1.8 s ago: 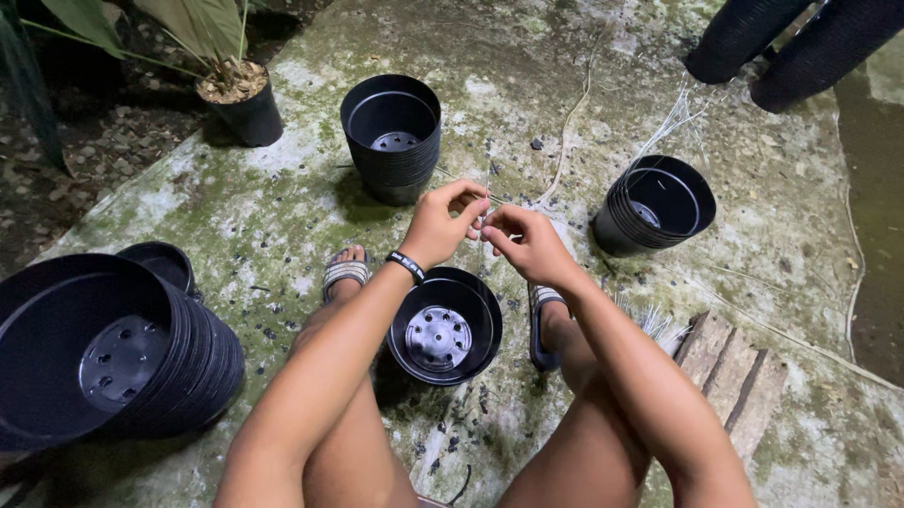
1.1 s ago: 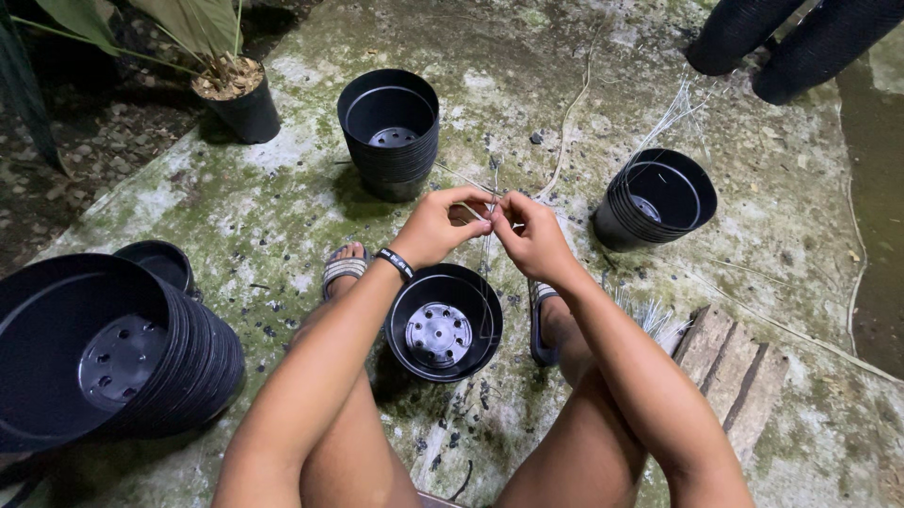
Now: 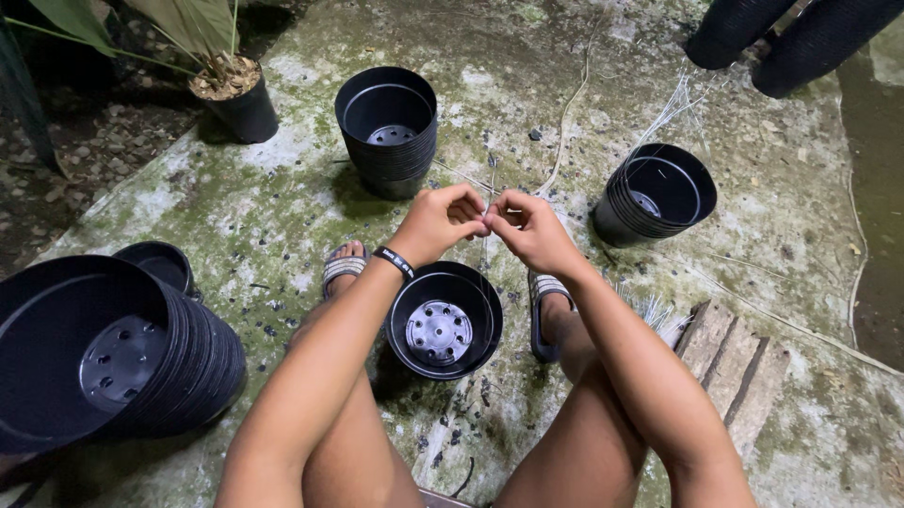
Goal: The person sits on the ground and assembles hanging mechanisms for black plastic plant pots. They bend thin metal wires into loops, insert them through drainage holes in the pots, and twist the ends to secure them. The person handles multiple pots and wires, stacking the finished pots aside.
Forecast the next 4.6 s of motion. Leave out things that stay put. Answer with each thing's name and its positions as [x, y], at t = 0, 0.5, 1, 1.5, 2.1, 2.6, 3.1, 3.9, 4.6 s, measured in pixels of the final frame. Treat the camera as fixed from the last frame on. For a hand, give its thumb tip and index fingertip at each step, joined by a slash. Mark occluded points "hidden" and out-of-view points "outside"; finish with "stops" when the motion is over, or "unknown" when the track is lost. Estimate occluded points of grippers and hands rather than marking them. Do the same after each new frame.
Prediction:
three-strand wire pot hanger: [487, 226] [490, 224] [489, 226] [483, 214] [479, 215] [476, 231] [488, 224] [482, 218] [428, 177]
left hand: [484, 224]/[480, 212] [479, 236]/[481, 222] [487, 212]/[486, 205] [480, 201]/[478, 188] [475, 198]/[473, 190] [475, 203]/[477, 196] [484, 220]/[487, 209] [480, 201]/[478, 197] [392, 147]/[393, 150]
right hand: [486, 218]/[491, 224] [493, 231]/[499, 238] [487, 214]/[492, 219] [482, 214]/[490, 214] [484, 217]/[494, 200] [490, 216]/[486, 226] [496, 218]/[497, 229] [494, 219]/[497, 231] [521, 246]/[524, 264]

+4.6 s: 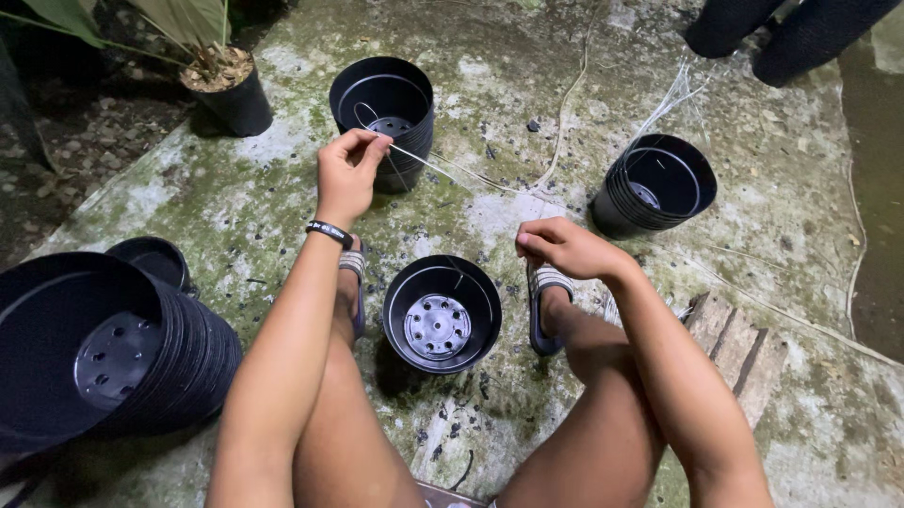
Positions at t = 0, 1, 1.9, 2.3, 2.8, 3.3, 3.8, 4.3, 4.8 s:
black plastic plant pot: [442, 313] [442, 313] [442, 313] [442, 313] [443, 307] [448, 301] [494, 289] [509, 305] [501, 315]
three-strand wire pot hanger: [424, 169] [397, 180] [418, 161] [434, 164] [623, 153] [607, 127] [714, 90] [711, 122] [686, 107]
left hand: [386, 138]/[388, 142] [361, 133]/[375, 152] [412, 141]/[416, 155] [413, 156]/[414, 139] [449, 367]/[452, 345] [443, 356]/[437, 358] [541, 377]/[559, 342] [560, 405]/[576, 365] [233, 158]/[288, 136]
right hand: [520, 238]/[523, 257] [518, 278]/[530, 281] [551, 255]/[563, 254] [549, 240]/[553, 252] [617, 173]/[615, 184] [597, 161]/[593, 174] [682, 143]/[670, 160] [673, 209]/[662, 228] [675, 263]/[667, 273]

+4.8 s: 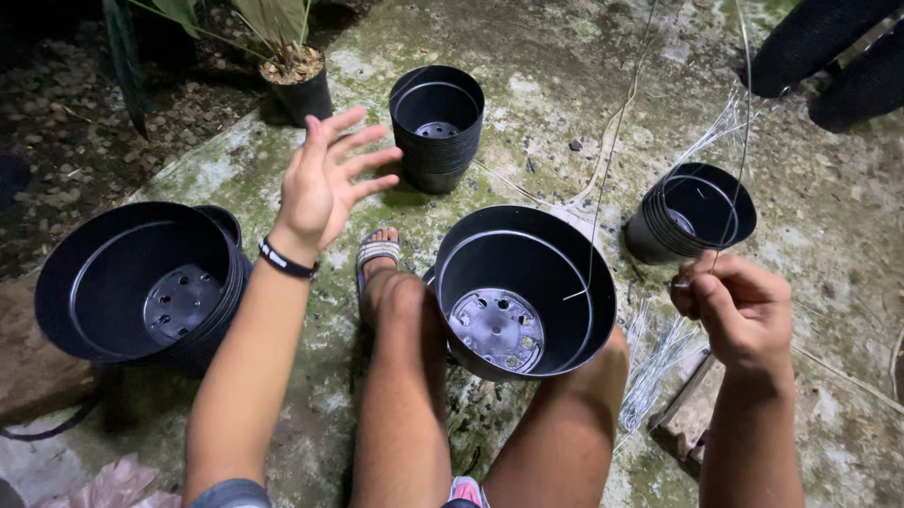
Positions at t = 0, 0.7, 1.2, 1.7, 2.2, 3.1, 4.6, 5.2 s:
three-strand wire pot hanger: [739, 127] [618, 200] [637, 213] [696, 218] [706, 197] [741, 122] [638, 154] [652, 152]
left hand: [314, 115]/[361, 106] [431, 169]/[451, 158] [448, 159]/[468, 148] [472, 237]/[494, 225] [482, 237]/[460, 226] [404, 186]/[396, 199] [413, 264]/[415, 265] [414, 252]/[414, 256]
right hand: [705, 278]/[696, 287] [720, 244]/[712, 198] [774, 286]/[755, 246] [824, 214]/[805, 220] [857, 177]/[831, 184] [716, 273]/[702, 247] [613, 300]/[612, 302] [609, 296]/[605, 299]

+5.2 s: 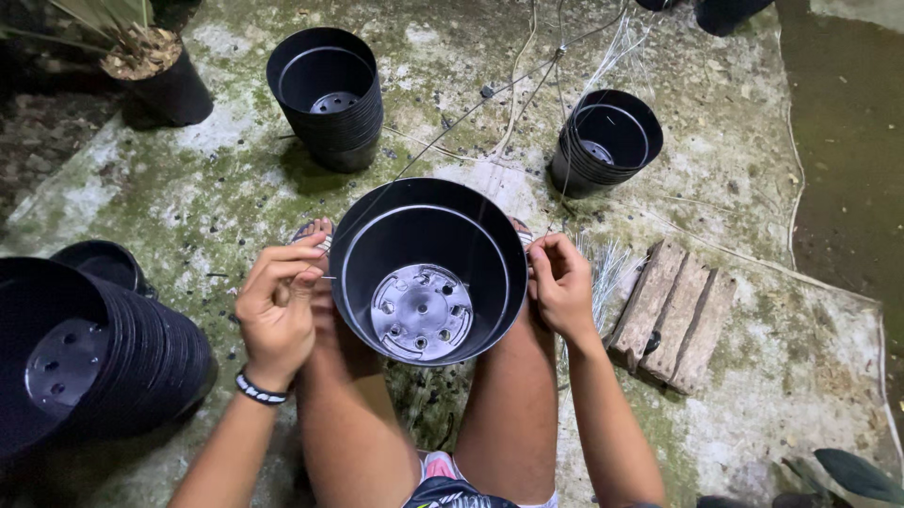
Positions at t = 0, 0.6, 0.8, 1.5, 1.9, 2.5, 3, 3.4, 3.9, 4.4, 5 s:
black plastic plant pot: [428, 271] [424, 272] [401, 277] [383, 287] [384, 286] [385, 284] [419, 274] [419, 278] [413, 278] [398, 283] [394, 328]
three-strand wire pot hanger: [534, 96] [446, 79] [372, 102] [269, 71] [283, 72] [286, 109] [432, 125] [424, 79] [426, 112] [426, 141] [390, 206]
left hand: [311, 265]/[314, 269] [288, 246]/[299, 251] [260, 239]/[272, 244] [236, 245]/[252, 252] [237, 246]/[254, 251] [241, 252]/[257, 256] [281, 270]/[290, 271] [294, 277]/[298, 272] [296, 276]/[306, 274] [290, 278]/[295, 276] [369, 258]/[376, 257]
right hand: [534, 250]/[530, 254] [526, 257]/[525, 254] [518, 261]/[515, 255] [491, 278]/[489, 268] [490, 276]/[490, 268] [489, 274]/[489, 261] [521, 268]/[514, 243] [499, 277]/[511, 234] [494, 251]/[515, 250] [456, 279]/[479, 260] [447, 284]/[445, 267]

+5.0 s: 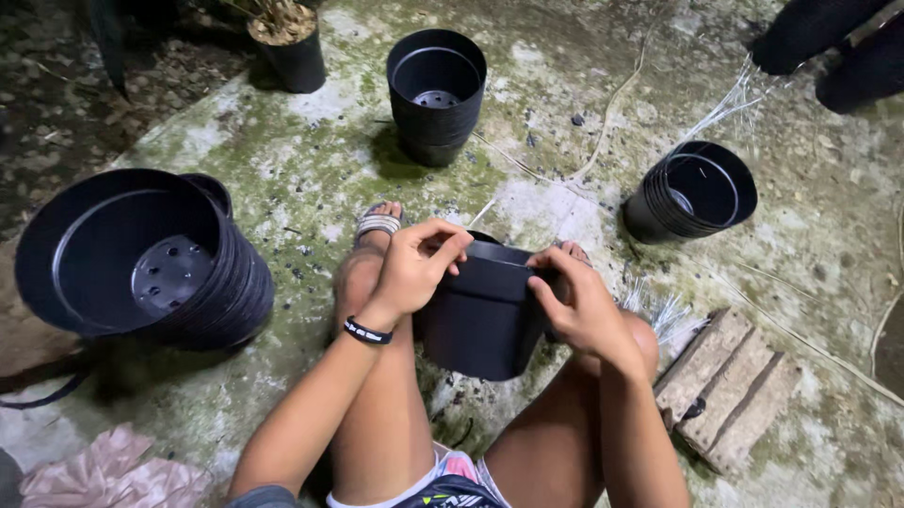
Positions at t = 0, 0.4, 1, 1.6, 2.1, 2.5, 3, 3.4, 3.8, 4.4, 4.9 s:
black plastic plant pot: [483, 308] [505, 276] [511, 287] [519, 285] [514, 296] [507, 304] [514, 310] [513, 294] [508, 298] [518, 269] [513, 262]
three-strand wire pot hanger: [497, 195] [565, 153] [562, 154] [579, 157] [588, 154] [571, 160] [567, 157] [555, 156] [575, 155] [631, 161] [600, 156]
left hand: [464, 238]/[470, 239] [487, 260]/[491, 260] [489, 259]/[492, 260] [493, 254]/[493, 259] [491, 274]/[487, 258] [482, 284]/[483, 274] [489, 280]/[484, 274] [478, 292]/[472, 292] [484, 286]/[482, 286] [525, 311]/[516, 306] [517, 314]/[512, 297]
right hand: [531, 282]/[534, 266] [542, 276]/[547, 264] [541, 280]/[547, 265] [533, 278]/[537, 264] [532, 291]/[535, 275] [526, 297]/[528, 283] [529, 298]/[530, 282] [524, 307]/[524, 291] [527, 305]/[525, 289] [566, 312]/[562, 296] [535, 284]/[541, 287]

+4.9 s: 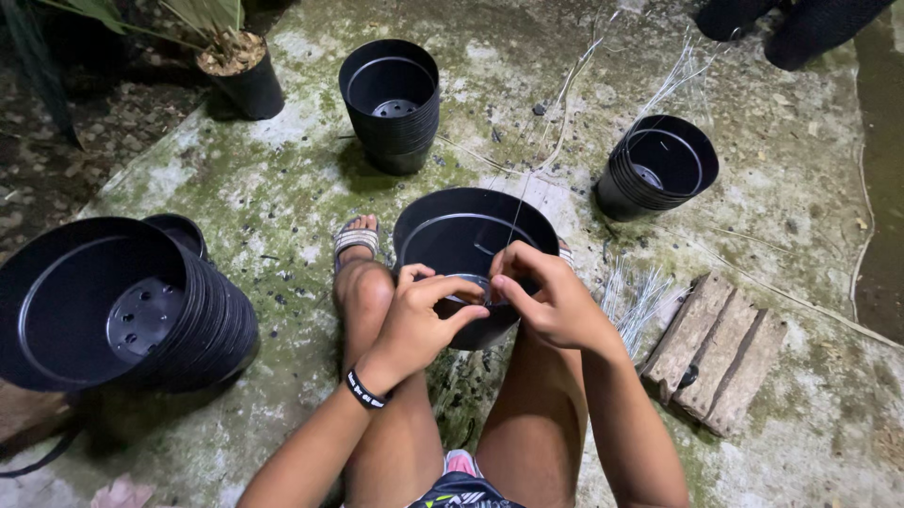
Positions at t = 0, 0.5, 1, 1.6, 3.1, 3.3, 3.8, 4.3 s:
three-strand wire pot hanger: [541, 148] [524, 153] [517, 161] [515, 162] [451, 160] [443, 153] [443, 158] [451, 158]
left hand: [485, 314]/[479, 297] [477, 314]/[473, 310] [473, 323]/[485, 310] [476, 328]/[476, 311] [475, 305]/[469, 302] stops
right hand: [497, 282]/[504, 283] [489, 280]/[494, 281] [484, 282]/[489, 282] [482, 295]/[483, 290] [482, 332]/[491, 314] [481, 339]/[483, 314] [470, 324]/[477, 308] [476, 325]/[481, 318]

